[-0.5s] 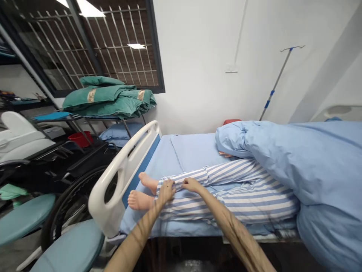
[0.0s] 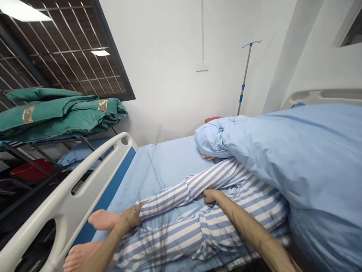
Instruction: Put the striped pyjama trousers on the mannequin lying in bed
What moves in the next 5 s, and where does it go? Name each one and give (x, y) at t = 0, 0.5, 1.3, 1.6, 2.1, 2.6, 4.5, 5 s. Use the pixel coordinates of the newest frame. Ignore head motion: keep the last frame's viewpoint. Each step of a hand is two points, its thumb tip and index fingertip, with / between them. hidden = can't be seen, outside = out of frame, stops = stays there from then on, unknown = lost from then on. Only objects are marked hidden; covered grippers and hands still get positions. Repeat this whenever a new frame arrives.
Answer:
blue and white striped pyjama trousers: (206, 208) (207, 211) (212, 193) (209, 193) (211, 194) (211, 199) (211, 202) (211, 197)
mannequin: (240, 189) (245, 189) (250, 180) (248, 182) (250, 186) (251, 190) (245, 188) (250, 185)
right hand: (205, 203)/(206, 203) (202, 202)/(202, 202) (201, 176)/(200, 167) (202, 178)/(202, 167) (202, 182)/(203, 174) (200, 185)/(201, 180) (201, 183)/(200, 179) (203, 178)/(201, 177)

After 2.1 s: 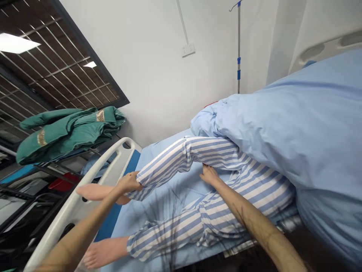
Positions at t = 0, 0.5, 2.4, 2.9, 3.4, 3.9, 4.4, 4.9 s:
blue and white striped pyjama trousers: (212, 185) (212, 190) (215, 192) (212, 188) (213, 186) (214, 187) (214, 185) (215, 189)
left hand: (135, 188)/(138, 179) (125, 190)/(130, 180) unknown
right hand: (202, 174)/(203, 166) (201, 177)/(203, 172) (202, 176)/(201, 171) (203, 170)/(201, 169) (205, 163)/(207, 159) (207, 163)/(208, 158) (205, 166)/(207, 168) (203, 171)/(203, 167)

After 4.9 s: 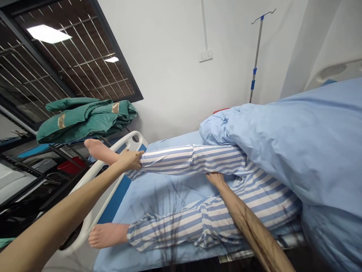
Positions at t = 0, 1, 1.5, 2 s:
blue and white striped pyjama trousers: (218, 193) (211, 198) (211, 200) (199, 204)
mannequin: (249, 181) (246, 181) (246, 179) (241, 187)
left hand: (137, 165)/(143, 157) (150, 183)/(156, 175) (160, 200)/(165, 183) (145, 240)/(156, 221)
right hand: (208, 173)/(207, 170) (209, 200)/(209, 186) (211, 206)/(210, 186) (210, 205)/(210, 194)

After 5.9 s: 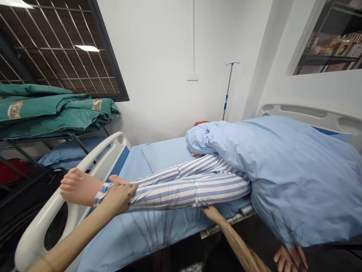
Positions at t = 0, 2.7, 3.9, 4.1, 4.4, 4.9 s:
blue and white striped pyjama trousers: (187, 185) (182, 189) hidden hidden (190, 192) (189, 194)

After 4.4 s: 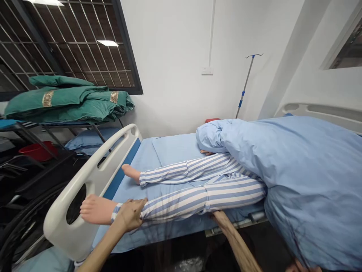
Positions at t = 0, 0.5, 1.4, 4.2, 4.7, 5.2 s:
mannequin: (232, 175) (231, 175) (228, 174) (223, 172) (223, 170) (222, 169)
left hand: (139, 217)/(148, 200) (141, 214)/(149, 203) (148, 218)/(151, 207) (134, 208)/(134, 205) unknown

